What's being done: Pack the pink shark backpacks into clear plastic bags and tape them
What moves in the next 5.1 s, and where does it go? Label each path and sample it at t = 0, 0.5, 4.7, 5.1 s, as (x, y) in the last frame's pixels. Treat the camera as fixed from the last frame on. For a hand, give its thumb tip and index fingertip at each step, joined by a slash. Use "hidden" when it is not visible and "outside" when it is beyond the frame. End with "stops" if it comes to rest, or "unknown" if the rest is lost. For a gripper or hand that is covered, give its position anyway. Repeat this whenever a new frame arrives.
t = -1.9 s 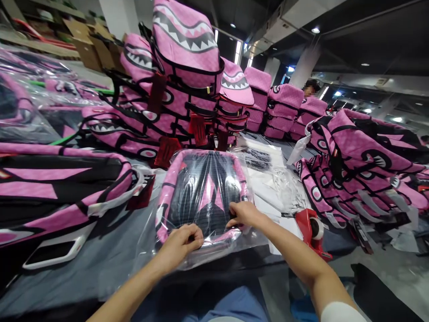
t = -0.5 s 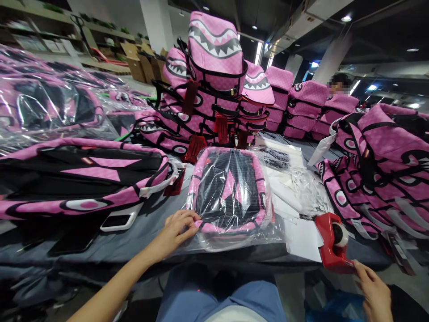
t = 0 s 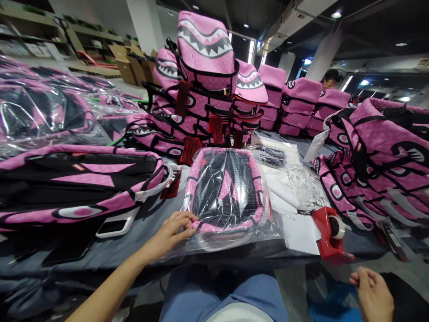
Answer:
pink shark backpack: (82, 185) (82, 185) (218, 194) (216, 190)
strip of clear tape: (355, 271) (244, 245) hidden hidden
left hand: (195, 229)/(188, 235) (197, 223)/(194, 232) (234, 203)/(239, 190) (232, 204)/(237, 191)
right hand: (352, 261)/(355, 267) (240, 247)/(249, 251) (267, 175)/(265, 178) (257, 165)/(258, 166)

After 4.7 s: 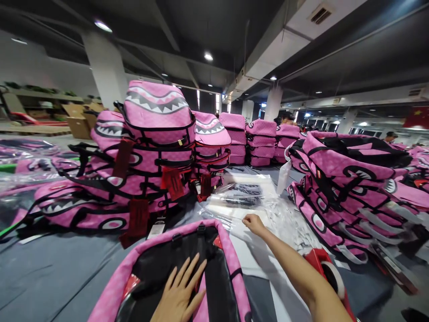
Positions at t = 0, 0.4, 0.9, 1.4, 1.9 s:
pink shark backpack: (178, 277) (175, 269) (177, 272) (177, 304) (177, 304)
clear plastic bag: hidden (221, 209) (226, 198) (192, 244) (198, 278)
left hand: (203, 284)/(208, 258) (199, 287)/(206, 261) (201, 288)/(205, 261) (191, 284)/(202, 259) outside
right hand: (244, 221)/(242, 225) (234, 208)/(234, 208) (239, 186)/(238, 188) (209, 239)/(212, 243) (216, 249)/(223, 262)

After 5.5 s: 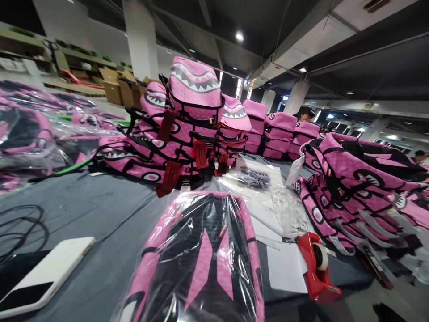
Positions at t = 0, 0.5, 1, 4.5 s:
pink shark backpack: (201, 264) (199, 237) (202, 232) (202, 232)
clear plastic bag: (198, 264) (197, 250) (185, 266) (199, 256)
right hand: (270, 245)/(266, 231) (241, 249)/(236, 248) (248, 303)/(250, 308) (271, 289)/(269, 285)

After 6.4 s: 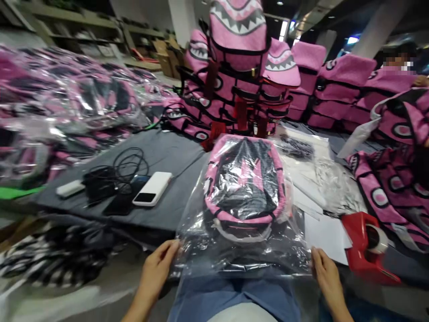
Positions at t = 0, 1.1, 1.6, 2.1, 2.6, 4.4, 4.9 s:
clear plastic bag: (245, 210) (242, 202) (240, 200) (238, 195) (240, 197) (240, 190) (238, 189)
left hand: (178, 241)/(178, 249) (179, 256)/(176, 240) (168, 235)/(177, 235) (217, 220)/(212, 206) (238, 228)/(236, 229) (244, 221)/(234, 225) (244, 217)/(236, 224)
right hand: (310, 247)/(309, 260) (321, 257)/(319, 250) (328, 235)/(318, 241) (315, 222)/(307, 226) (318, 225)/(309, 228) (325, 247)/(320, 257) (255, 223)/(261, 211)

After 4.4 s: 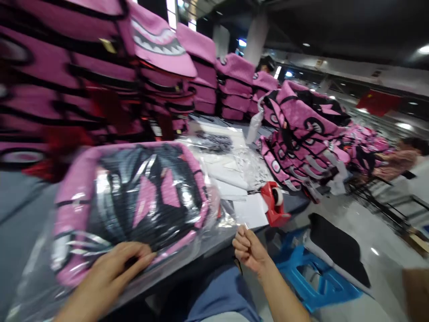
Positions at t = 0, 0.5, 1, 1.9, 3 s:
clear plastic bag: (134, 219) (134, 218) (137, 218) (149, 212) (137, 211)
strip of clear tape: hidden hidden hidden (285, 211) (87, 273)
left hand: (154, 255)/(145, 266) (154, 250)/(144, 265) (150, 258)/(143, 266) (85, 283)/(91, 289) (89, 278)/(102, 279)
right hand: (245, 224)/(246, 232) (176, 244)/(180, 227) (175, 266)/(181, 240) (286, 207)/(288, 211) (98, 285)/(111, 263)

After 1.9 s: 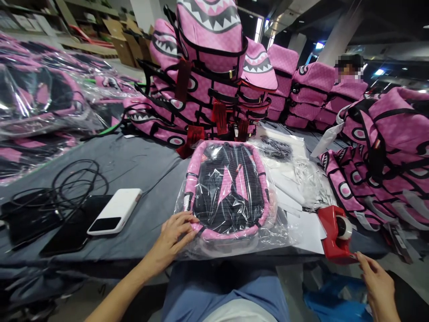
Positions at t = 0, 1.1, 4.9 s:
pink shark backpack: (399, 127) (399, 127) (377, 175)
strip of clear tape: (353, 255) (198, 226) hidden
left hand: (194, 232)/(194, 236) (197, 230)/(200, 233) (350, 215)/(296, 155)
right hand: (357, 251)/(358, 257) (202, 237)/(209, 226) outside

